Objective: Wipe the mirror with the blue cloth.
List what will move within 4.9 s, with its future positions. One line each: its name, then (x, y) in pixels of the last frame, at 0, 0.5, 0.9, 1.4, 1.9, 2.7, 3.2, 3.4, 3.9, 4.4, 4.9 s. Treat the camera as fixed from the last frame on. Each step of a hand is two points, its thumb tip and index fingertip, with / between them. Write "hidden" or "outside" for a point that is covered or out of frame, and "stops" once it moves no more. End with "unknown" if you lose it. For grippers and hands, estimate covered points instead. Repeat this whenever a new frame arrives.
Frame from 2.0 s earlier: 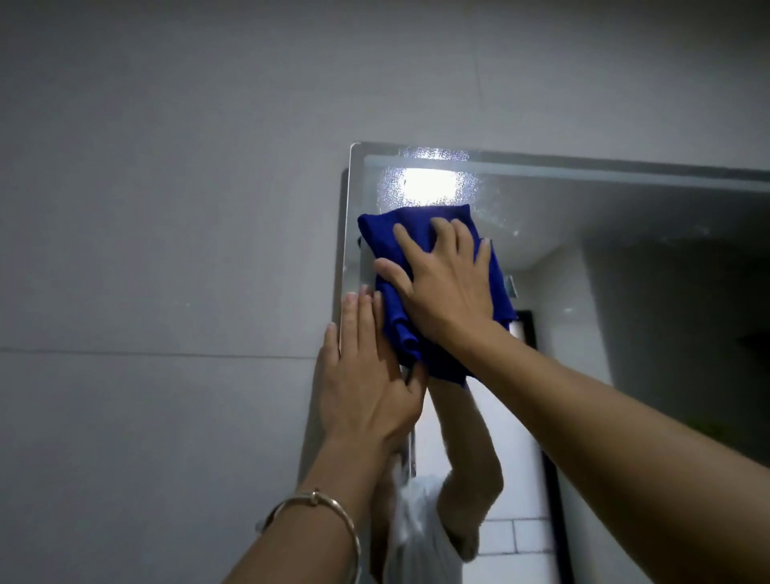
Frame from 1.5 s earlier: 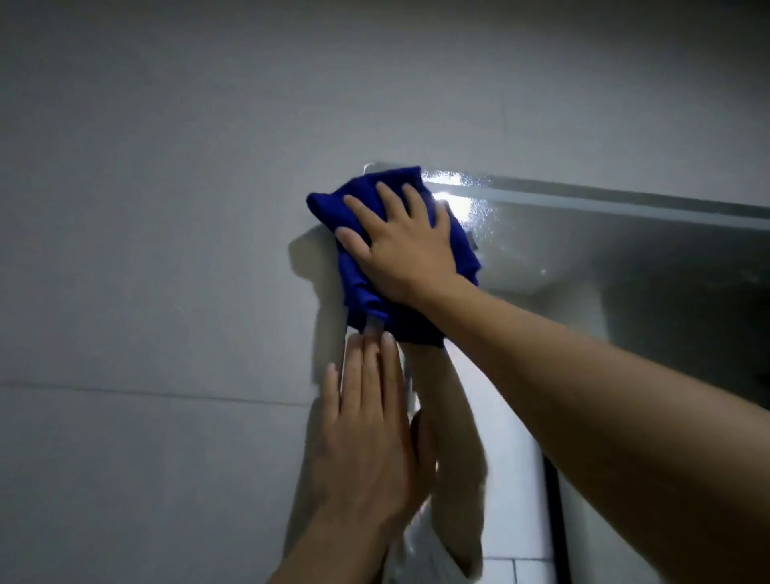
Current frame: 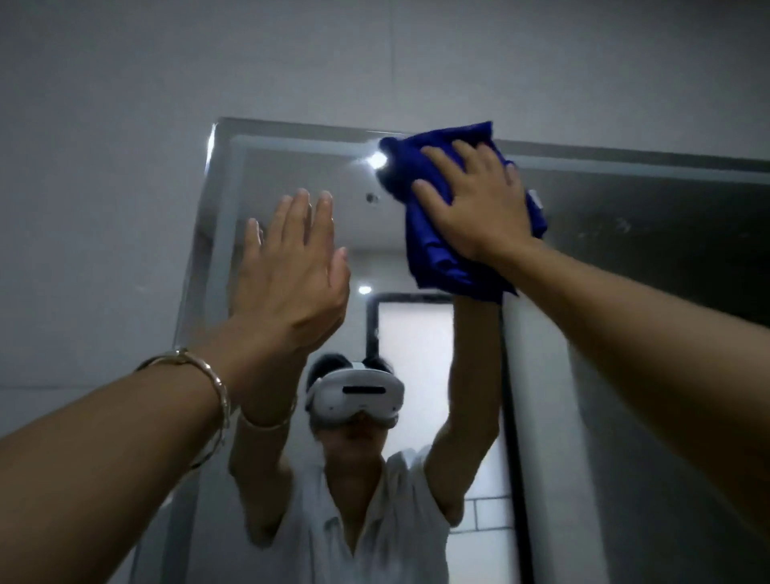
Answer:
blue cloth: (460, 211) (502, 213) (676, 201) (651, 253) (499, 282) (536, 280) (594, 281) (766, 270) (764, 250) (644, 264) outside
left hand: (340, 246)/(319, 189) (516, 231)/(480, 173) (546, 253)/(513, 200) (588, 241)/(568, 188) (573, 227)/(540, 181) (500, 244)/(461, 185) (616, 235)/(561, 177) (682, 249)/(613, 192) outside/(755, 175) (765, 251)/(715, 202) outside
right hand: (417, 181)/(428, 144) (466, 197)/(464, 153) (661, 161)/(678, 143) (619, 230)/(617, 189) (458, 295)/(471, 223) (487, 281)/(466, 228) (545, 280)/(526, 230) (731, 235)/(731, 201) (739, 229)/(723, 188) (626, 271)/(611, 220) outside

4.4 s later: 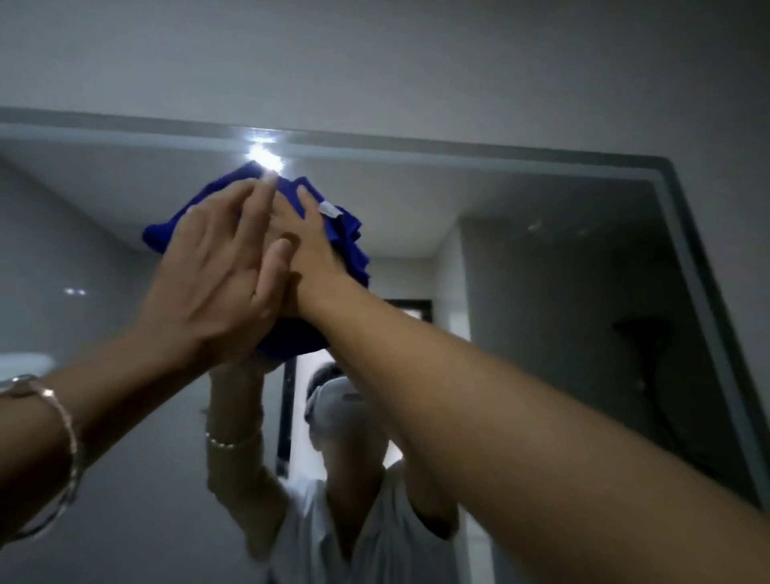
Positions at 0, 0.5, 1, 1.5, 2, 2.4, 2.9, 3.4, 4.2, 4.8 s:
blue cloth: (283, 255) (561, 232) (652, 211) (552, 201) (668, 367) outside (495, 373) (539, 575) outside outside
left hand: (285, 234)/(265, 177) (382, 250)/(354, 194) (540, 208)/(508, 156) (563, 224)/(538, 174) (632, 340)/(590, 331) outside/(626, 525) (553, 353)/(506, 296) (531, 572)/(506, 485) outside/(368, 524) outside
right hand: (233, 263)/(221, 204) (523, 182)/(550, 160) (620, 169)/(624, 149) (500, 192)/(499, 146) (605, 356)/(595, 297) outside/(607, 508) (439, 387)/(444, 301) (536, 570)/(522, 491) outside/(398, 527) outside

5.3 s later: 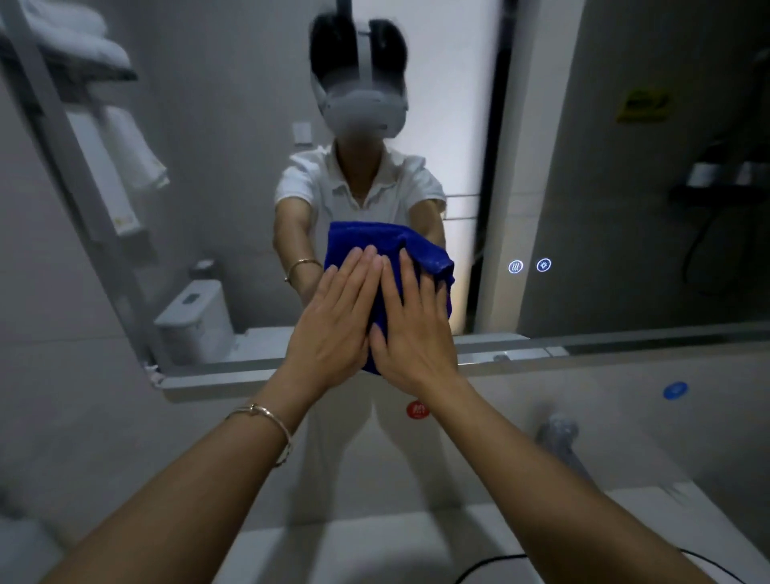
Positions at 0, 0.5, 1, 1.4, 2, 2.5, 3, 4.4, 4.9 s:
blue cloth: (385, 289) (308, 350) (180, 210) (249, 358) (310, 233) (359, 232) (368, 329) (639, 170) (656, 289)
left hand: (372, 312)/(375, 255) (239, 354)/(224, 298) (148, 270)/(121, 212) (137, 371)/(114, 315) (228, 326)/(207, 258) (267, 286)/(249, 214) (277, 299)/(260, 231) (581, 183)/(578, 105) (677, 261)/(659, 202)
right hand: (376, 321)/(386, 257) (276, 392)/(257, 339) (139, 227)/(110, 166) (231, 393)/(196, 348) (279, 260)/(272, 196) (329, 251)/(314, 196) (338, 361)/(330, 298) (614, 168)/(637, 103) (612, 308)/(624, 253)

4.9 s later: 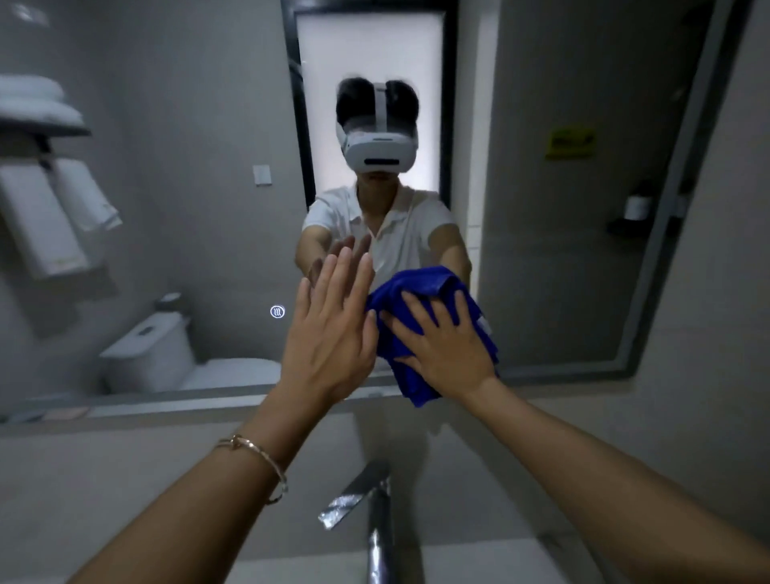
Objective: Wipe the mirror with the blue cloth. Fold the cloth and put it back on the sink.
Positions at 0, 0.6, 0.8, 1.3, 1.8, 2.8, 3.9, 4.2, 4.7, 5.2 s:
blue cloth: (431, 332) (384, 294) (396, 360) (445, 297) (524, 156) (537, 361) (619, 308) (596, 154) (357, 173) (191, 251)
left hand: (373, 310)/(363, 254) (311, 321)/(287, 267) (309, 337)/(286, 281) (399, 317)/(378, 261) (462, 268)/(447, 203) (517, 315)/(503, 260) (591, 279)/(593, 215) (552, 194)/(541, 118) (256, 231)/(211, 164) (96, 208)/(110, 180)
right hand: (397, 350)/(391, 297) (355, 308)/(341, 262) (396, 384)/(359, 348) (420, 315)/(412, 260) (502, 156)/(504, 96) (510, 370)/(525, 317) (592, 295)/(638, 253) (561, 129)/(608, 71) (302, 163)/(321, 89) (179, 207)/(170, 175)

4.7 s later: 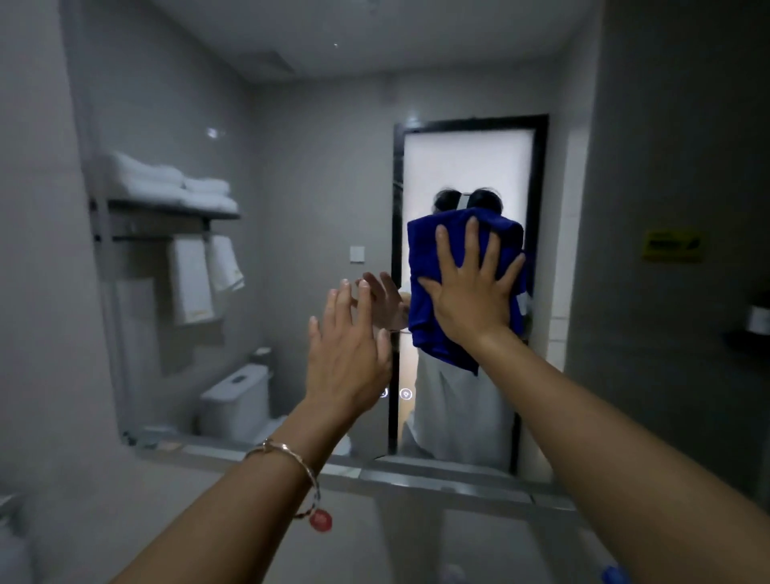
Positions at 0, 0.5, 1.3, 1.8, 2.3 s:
blue cloth: (467, 284) (330, 335) outside outside outside
left hand: (384, 326)/(359, 274) (281, 301)/(287, 278) outside/(1, 537) outside outside
right hand: (422, 273)/(445, 221) (329, 301)/(326, 277) (26, 573)/(72, 532) outside outside

